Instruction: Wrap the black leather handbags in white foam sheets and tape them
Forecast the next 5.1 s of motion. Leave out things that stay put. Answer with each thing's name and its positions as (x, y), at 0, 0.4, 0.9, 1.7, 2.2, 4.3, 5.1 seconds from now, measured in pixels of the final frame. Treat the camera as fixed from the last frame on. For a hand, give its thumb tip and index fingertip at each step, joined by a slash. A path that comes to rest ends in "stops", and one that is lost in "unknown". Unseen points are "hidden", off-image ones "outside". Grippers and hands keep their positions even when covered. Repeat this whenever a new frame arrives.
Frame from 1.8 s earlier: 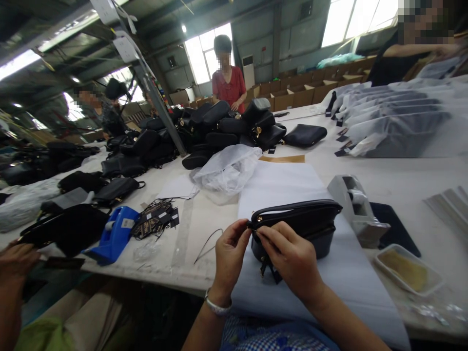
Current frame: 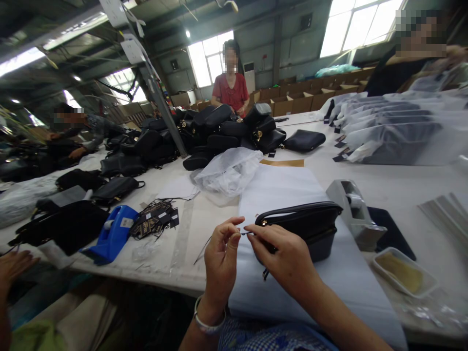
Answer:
black hang tag with string: hidden hidden hidden (283, 263) (270, 235) (250, 234) (235, 221)
left hand: (236, 234)/(238, 236) (247, 233)/(246, 230) (244, 239)/(246, 240) (229, 226)/(220, 206) (256, 234)/(244, 208) (261, 249)/(257, 197) (219, 220)/(202, 199)
right hand: (252, 236)/(245, 229) (254, 235)/(246, 232) (258, 239)/(251, 236) (299, 262)/(290, 232) (285, 237)/(287, 221) (275, 223)/(274, 192) (290, 223)/(286, 203)

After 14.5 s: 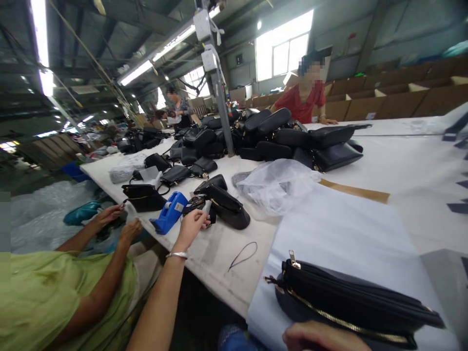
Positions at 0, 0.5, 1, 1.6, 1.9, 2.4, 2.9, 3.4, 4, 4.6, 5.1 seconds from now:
black leather handbag with gold zipper: (351, 302) (351, 302) (351, 302) (342, 302) (338, 296) (356, 305) (370, 314) (364, 308) (365, 313) (368, 329) (375, 336)
black hang tag with string: (209, 218) (228, 244) (306, 345) outside outside outside outside outside outside outside hidden
left hand: (209, 211)/(207, 216) (232, 238)/(233, 238) (287, 300)/(290, 292) (304, 290)/(297, 275) (299, 287)/(295, 273) (299, 300)/(297, 290) (305, 310)/(307, 299) (299, 297)/(303, 295) (288, 291)/(283, 279) (301, 307)/(299, 290) (299, 303)/(307, 301)

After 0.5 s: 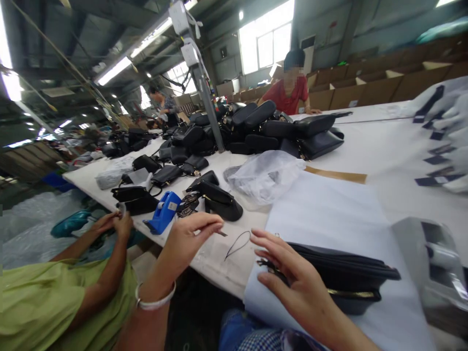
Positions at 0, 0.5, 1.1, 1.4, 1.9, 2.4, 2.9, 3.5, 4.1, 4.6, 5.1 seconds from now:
black leather handbag with gold zipper: (336, 276) (336, 276) (327, 274) (323, 270) (337, 274) (348, 279) (343, 276) (342, 279) (343, 290) (348, 295) (351, 297)
black hang tag with string: (218, 232) (287, 306) (310, 329) (328, 345) outside outside outside (298, 348) (301, 340) hidden hidden
left hand: (221, 226)/(222, 226) (272, 274)/(274, 266) (289, 265)/(283, 253) (285, 264)/(282, 252) (286, 275)/(284, 267) (291, 282)/(292, 273) (285, 272)/(289, 270) (274, 268)/(270, 258) (284, 278)/(283, 264) (282, 275)/(290, 272) (285, 280)/(294, 278)
right hand: (260, 276)/(252, 247) (284, 283)/(280, 284) (317, 270)/(317, 271) (322, 274)/(321, 275) (292, 289)/(285, 278) (295, 288)/(293, 293) (296, 289)/(290, 273) (299, 298)/(295, 282) (292, 287)/(283, 279) (299, 289)/(288, 279) (300, 291)/(292, 282)

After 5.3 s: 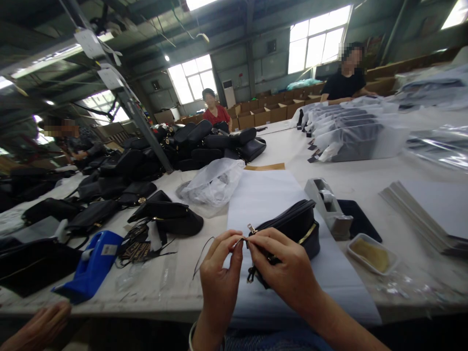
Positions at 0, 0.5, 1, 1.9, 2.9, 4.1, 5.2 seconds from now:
black leather handbag with gold zipper: (287, 235) (287, 235) (287, 235) (284, 237) (284, 237) (282, 237) (277, 238)
left hand: (238, 245)/(244, 240) (241, 247)/(248, 242) (241, 249)/(246, 244) (236, 246)/(235, 230) (234, 258)/(232, 247) (244, 290)/(266, 288) (221, 241)/(225, 228)
right hand: (252, 244)/(244, 242) (255, 245)/(245, 237) (259, 245)/(247, 236) (282, 285)/(260, 279) (273, 280)/(256, 275) (257, 254)/(246, 251) (272, 274)/(256, 272)

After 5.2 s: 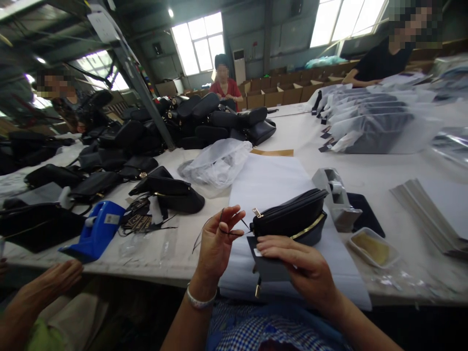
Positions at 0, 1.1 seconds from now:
black hang tag with string: (266, 259) (257, 227)
left hand: (226, 222)/(230, 210) (247, 228)/(246, 217)
right hand: (277, 259)/(261, 256) (267, 233)/(253, 226)

